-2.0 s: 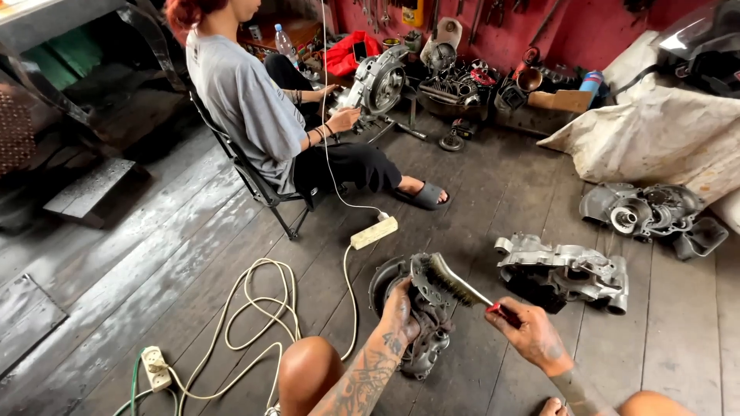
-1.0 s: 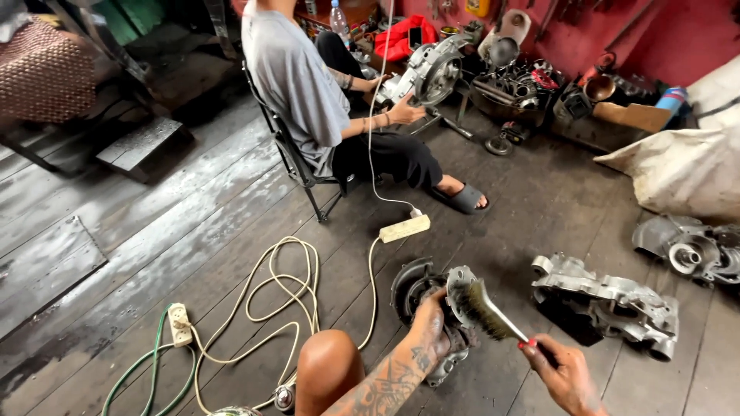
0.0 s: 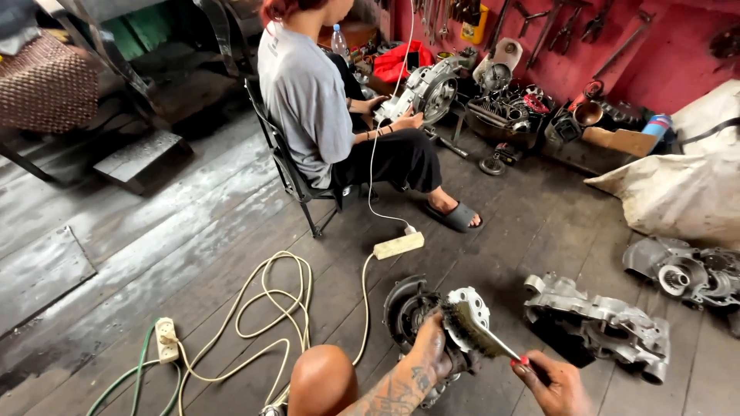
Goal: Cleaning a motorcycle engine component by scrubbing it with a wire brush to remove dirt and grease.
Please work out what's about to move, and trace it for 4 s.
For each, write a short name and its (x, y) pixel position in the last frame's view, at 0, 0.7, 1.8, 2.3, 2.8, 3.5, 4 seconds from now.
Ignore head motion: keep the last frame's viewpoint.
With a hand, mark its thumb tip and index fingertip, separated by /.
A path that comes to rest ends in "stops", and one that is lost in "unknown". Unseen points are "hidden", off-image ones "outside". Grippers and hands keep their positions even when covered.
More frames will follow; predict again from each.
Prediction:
red-handled wire brush: (495, 342) (507, 328) (505, 332) (502, 333) (503, 334) (546, 243) (500, 181)
round metal plate with holes: (466, 318) (462, 313) (463, 319) (463, 316) (458, 317) (431, 302) hidden
dark greasy rag: (460, 359) (457, 354) (457, 358) (458, 352) (455, 352) (432, 346) hidden
left hand: (446, 312)/(474, 323) (448, 307)/(464, 311) (449, 315)/(465, 313) (453, 308)/(463, 315) (447, 311)/(461, 317) (414, 306)/(440, 306) unknown
right hand: (517, 366)/(521, 375) (526, 356)/(530, 364) (524, 360)/(528, 371) (520, 362)/(525, 372) (517, 357)/(530, 375) (550, 262)/(551, 270) (506, 188)/(505, 198)

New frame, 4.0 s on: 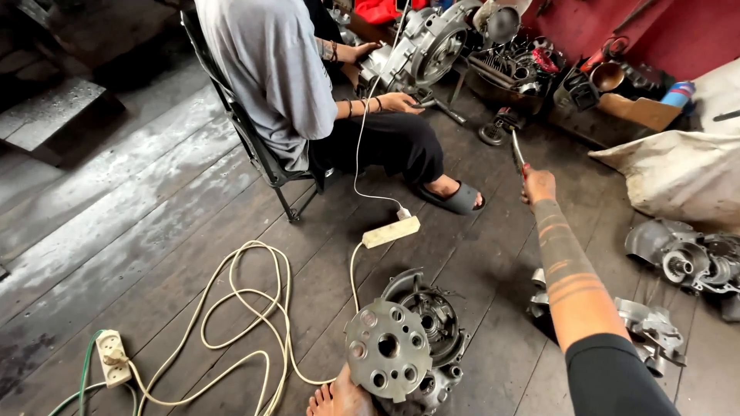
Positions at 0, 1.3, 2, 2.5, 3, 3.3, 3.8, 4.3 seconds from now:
red-handled wire brush: (519, 157) (519, 138) (518, 129) (536, 199) (626, 359) (641, 382) (606, 372) (565, 348)
round metal plate with holes: hidden (428, 348) (421, 339) (414, 329) (439, 356) (454, 358) (441, 356) (459, 357)
dark greasy rag: hidden (380, 354) hidden hidden outside outside (444, 415) (463, 415)
right hand: (526, 166)/(524, 179) (523, 137)/(524, 153) (523, 131)/(524, 142) (548, 205)/(551, 221) (663, 395)/(645, 396) outside (635, 409)/(622, 412) (588, 376)/(583, 385)

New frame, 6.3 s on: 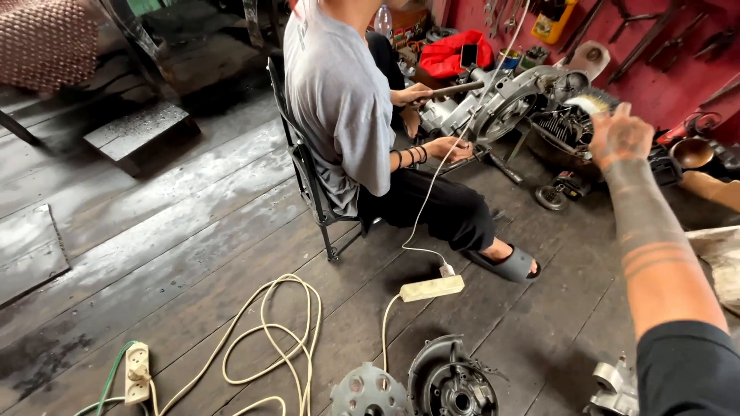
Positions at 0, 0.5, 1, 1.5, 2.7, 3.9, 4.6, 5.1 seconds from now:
red-handled wire brush: (599, 107) (486, 162) (602, 259) outside outside outside outside outside
right hand: (599, 124)/(597, 122) (495, 164)/(498, 166) (637, 279)/(629, 275) outside outside outside outside outside

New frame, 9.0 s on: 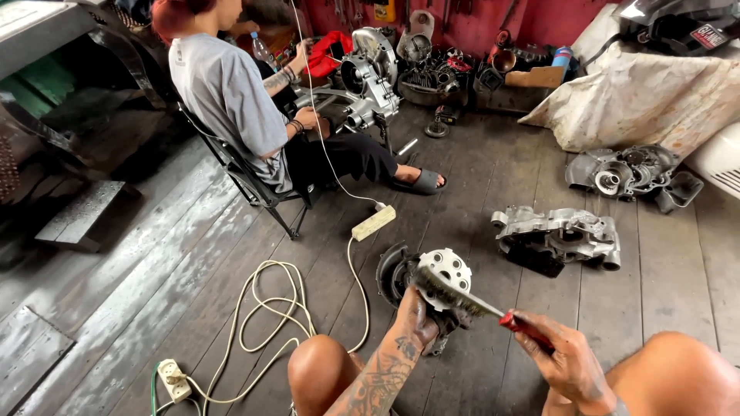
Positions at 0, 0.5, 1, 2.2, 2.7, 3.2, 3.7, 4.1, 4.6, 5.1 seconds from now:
red-handled wire brush: (479, 305) (472, 311) (480, 307) (488, 257) (493, 266) (482, 274) (469, 264) (463, 270) (475, 256) (477, 259)
round metal plate with holes: (444, 277) (440, 281) (441, 278) (437, 256) (448, 258) (438, 267) (420, 266) (418, 263) (425, 259) (425, 259)
dark greasy rag: (447, 319) (445, 324) (445, 320) (451, 289) (457, 293) (448, 303) (433, 302) (431, 297) (435, 295) (437, 294)
left hand: (432, 271)/(464, 284) (424, 273)/(448, 277) (429, 272)/(452, 276) (429, 257)/(446, 254) (440, 256)/(465, 262) (428, 266)/(450, 269) (411, 269)/(425, 262) (410, 262)/(427, 258) (415, 261)/(431, 255) (416, 260)/(433, 256)
right hand: (520, 337)/(516, 310) (518, 343)/(512, 317) (519, 340)/(513, 313) (517, 270)/(508, 262) (527, 285)/(520, 270) (515, 292)/(509, 275) (496, 288)/(490, 271) (495, 284)/(487, 271) (502, 282)/(495, 268) (504, 282)/(497, 268)

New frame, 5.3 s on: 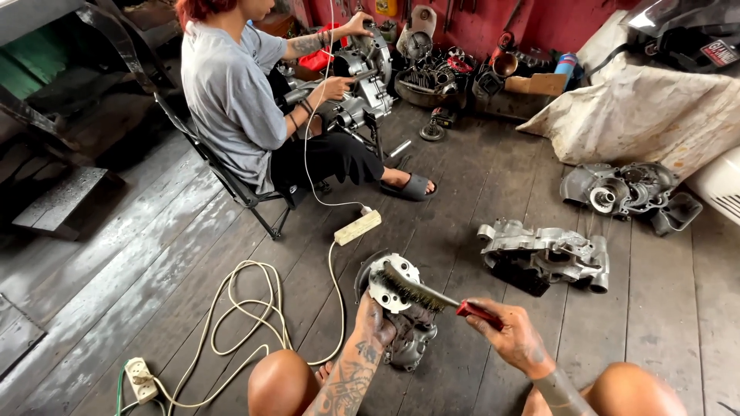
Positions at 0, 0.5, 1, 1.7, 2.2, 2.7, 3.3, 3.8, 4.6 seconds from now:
red-handled wire brush: (439, 297) (447, 291) (452, 283) (451, 285) (452, 288) (444, 300) (439, 307) (461, 282) (467, 276)
round metal plate with holes: (394, 283) (396, 282) (397, 281) (401, 281) (401, 282) (399, 280) (396, 278) (413, 277) (408, 275)
right hand: (472, 319)/(464, 305) (476, 319)/(470, 302) (480, 312)/(476, 295) (479, 316)/(473, 301) (482, 315)/(476, 298) (476, 322)/(470, 302) (476, 324)/(468, 306) (488, 314)/(481, 296) (491, 310)/(488, 290)

